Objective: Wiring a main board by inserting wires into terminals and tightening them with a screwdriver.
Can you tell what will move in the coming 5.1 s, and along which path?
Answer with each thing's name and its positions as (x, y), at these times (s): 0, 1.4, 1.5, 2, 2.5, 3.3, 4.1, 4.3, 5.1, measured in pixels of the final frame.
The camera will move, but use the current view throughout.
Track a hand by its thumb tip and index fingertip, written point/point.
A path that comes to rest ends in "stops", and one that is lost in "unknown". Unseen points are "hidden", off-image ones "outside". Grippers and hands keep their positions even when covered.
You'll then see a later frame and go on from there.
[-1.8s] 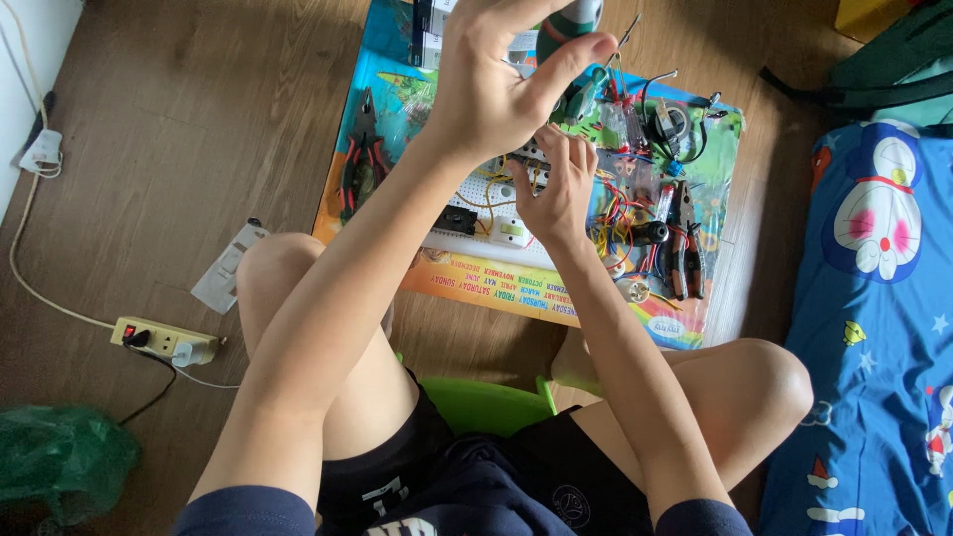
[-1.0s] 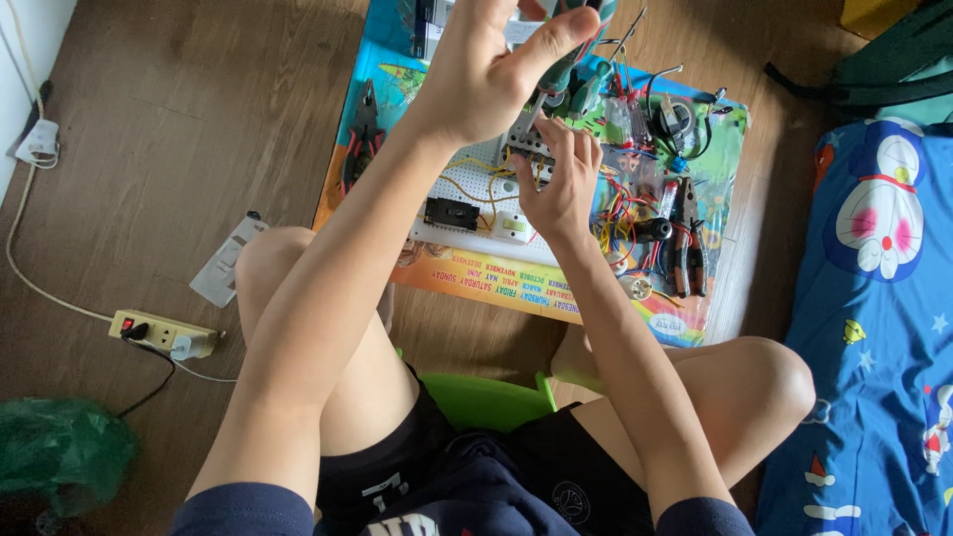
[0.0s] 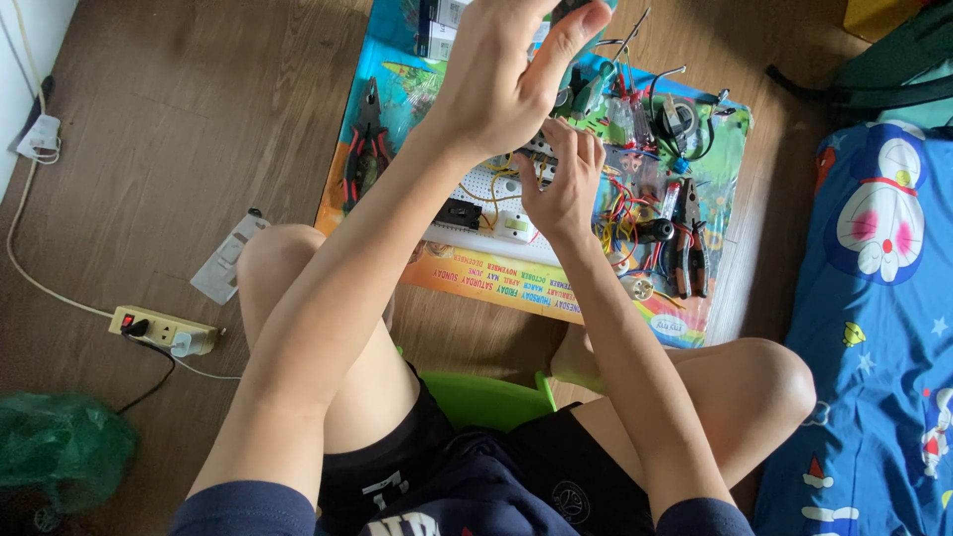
green and grey screwdriver: hidden (563, 50) (570, 53) (572, 29) (575, 17) (579, 12) (576, 36) (577, 24) (573, 34)
right hand: (516, 152)/(541, 126) (520, 153)/(545, 139) (521, 153)/(546, 145) (519, 152)/(541, 129) (516, 153)/(539, 125) (517, 151)/(540, 126) (520, 154)/(545, 139) stops

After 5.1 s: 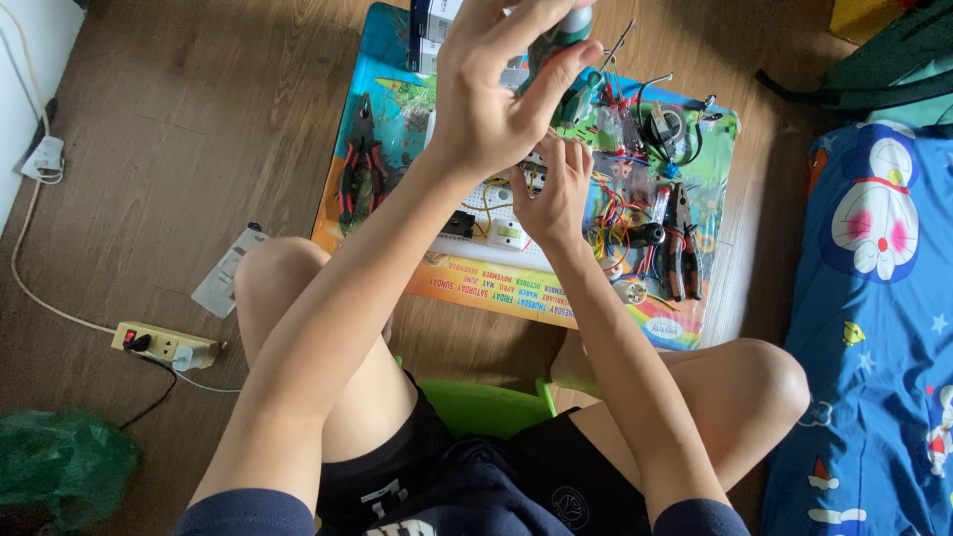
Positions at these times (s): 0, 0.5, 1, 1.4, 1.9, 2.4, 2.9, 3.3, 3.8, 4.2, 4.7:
green and grey screwdriver: (549, 48) (541, 44) (541, 83) (565, 52) (548, 51) (555, 32) (561, 39) (554, 76) (557, 38) (557, 77) (560, 48)
left hand: (593, 42)/outside (584, 54)/(579, 23) (565, 28)/(581, 22) (554, 30)/outside (593, 38)/(587, 12) (583, 46)/(599, 18) (599, 36)/(595, 41) (578, 30)/(592, 30) (605, 38)/(591, 38) (582, 38)/(568, 6) (616, 59)/(585, 24)

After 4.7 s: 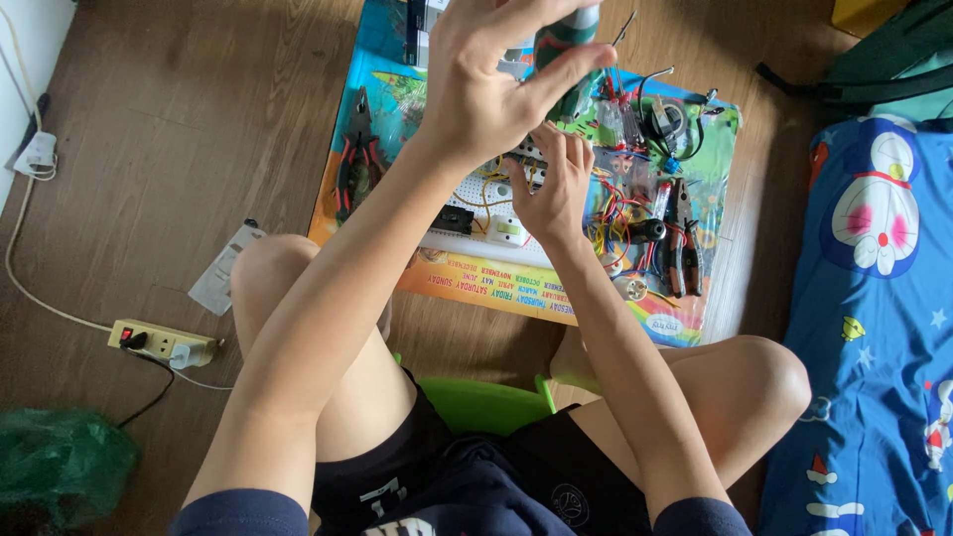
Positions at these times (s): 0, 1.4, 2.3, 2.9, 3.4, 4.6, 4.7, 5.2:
green and grey screwdriver: (560, 42) hidden (560, 55) (558, 59) (578, 57) hidden hidden (606, 31)
right hand: (507, 156)/(530, 130) (507, 158)/(528, 128) (517, 160)/(536, 149) (513, 160)/(536, 136) (516, 161)/(538, 142) (520, 164)/(535, 139) (522, 164)/(536, 140) (526, 168)/(533, 148)

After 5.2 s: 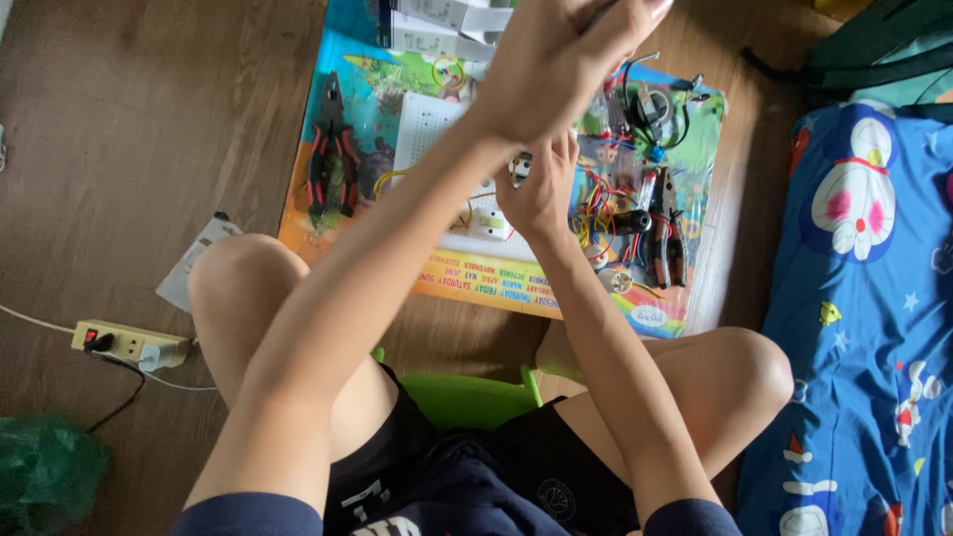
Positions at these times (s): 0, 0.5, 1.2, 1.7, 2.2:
green and grey screwdriver: (593, 15) (584, 19) (573, 25) (610, 43) hidden
left hand: outside/(598, 55) (645, 2)/(618, 18) (640, 27)/(595, 55) (663, 20)/(630, 42) unknown
right hand: (508, 160)/(516, 139) (502, 151)/(516, 119) (493, 150)/(515, 139) (510, 162)/(518, 122) (500, 154)/(517, 130)

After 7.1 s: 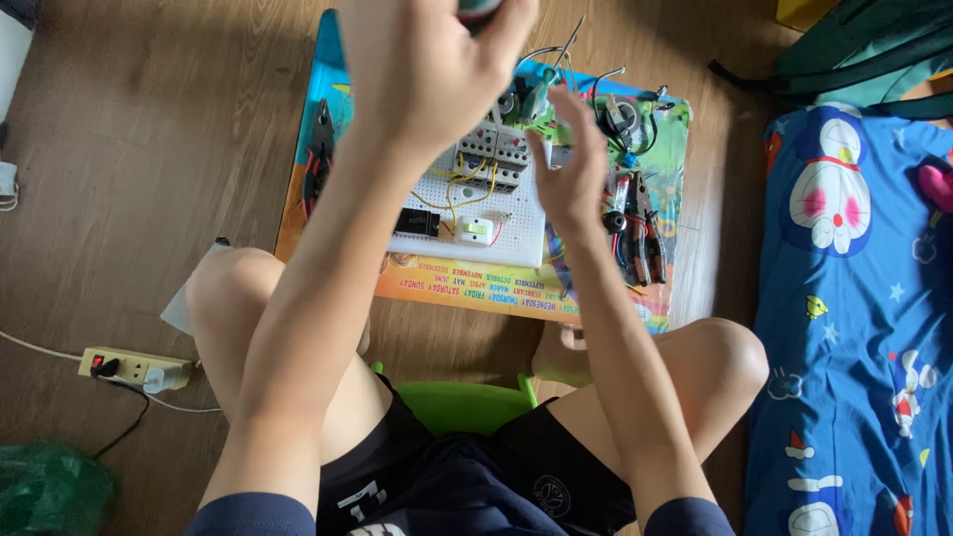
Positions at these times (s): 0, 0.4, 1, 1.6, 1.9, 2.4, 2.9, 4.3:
green and grey screwdriver: hidden (413, 70) (447, 138) (428, 130) (436, 131) (437, 120) (466, 185) (414, 120)
short red wire: hidden hidden hidden hidden hidden (573, 188) (579, 166) (574, 186)
right hand: (527, 128)/(555, 85) (634, 135)/(640, 119) (565, 216)/(571, 204) (584, 212)/(572, 204) (577, 211)/(573, 202) (580, 200)/(578, 194) (577, 175)/(572, 162) (570, 196)/(566, 179)

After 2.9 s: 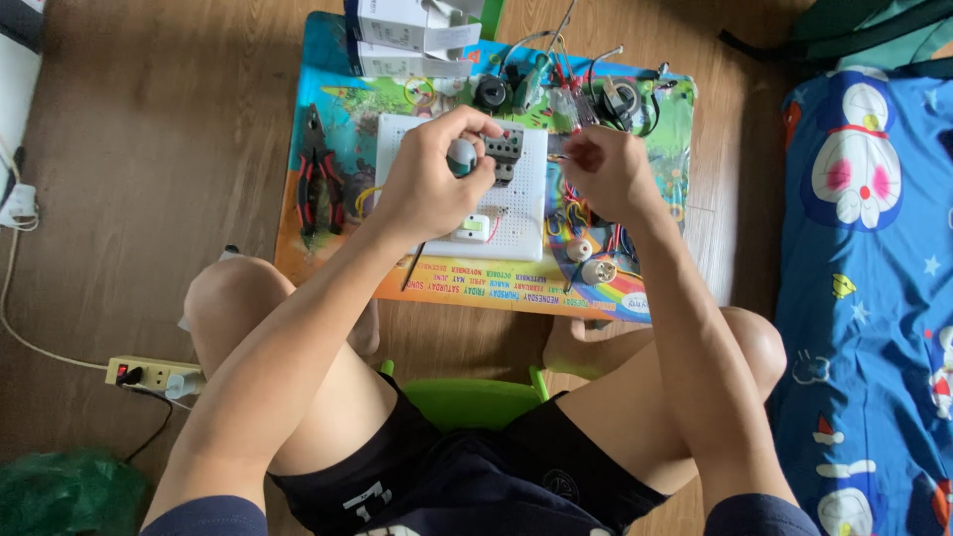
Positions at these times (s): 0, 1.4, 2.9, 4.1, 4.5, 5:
green and grey screwdriver: (447, 186) (385, 124) (408, 142) (418, 148) (461, 186) (437, 251)
short red wire: (572, 156) (569, 177) (583, 179) (570, 144) (515, 187) (504, 195)
left hand: (489, 159)/(501, 137) (439, 98)/(429, 106) (458, 132)/(446, 128) (468, 141)/(464, 138) (490, 185)/(497, 187) (503, 195)/(509, 191)
right hand: (570, 166)/(564, 152) (566, 187)/(560, 169) (592, 182)/(587, 168) (569, 156)/(572, 135) (523, 180)/(513, 155) (507, 191)/(523, 156)

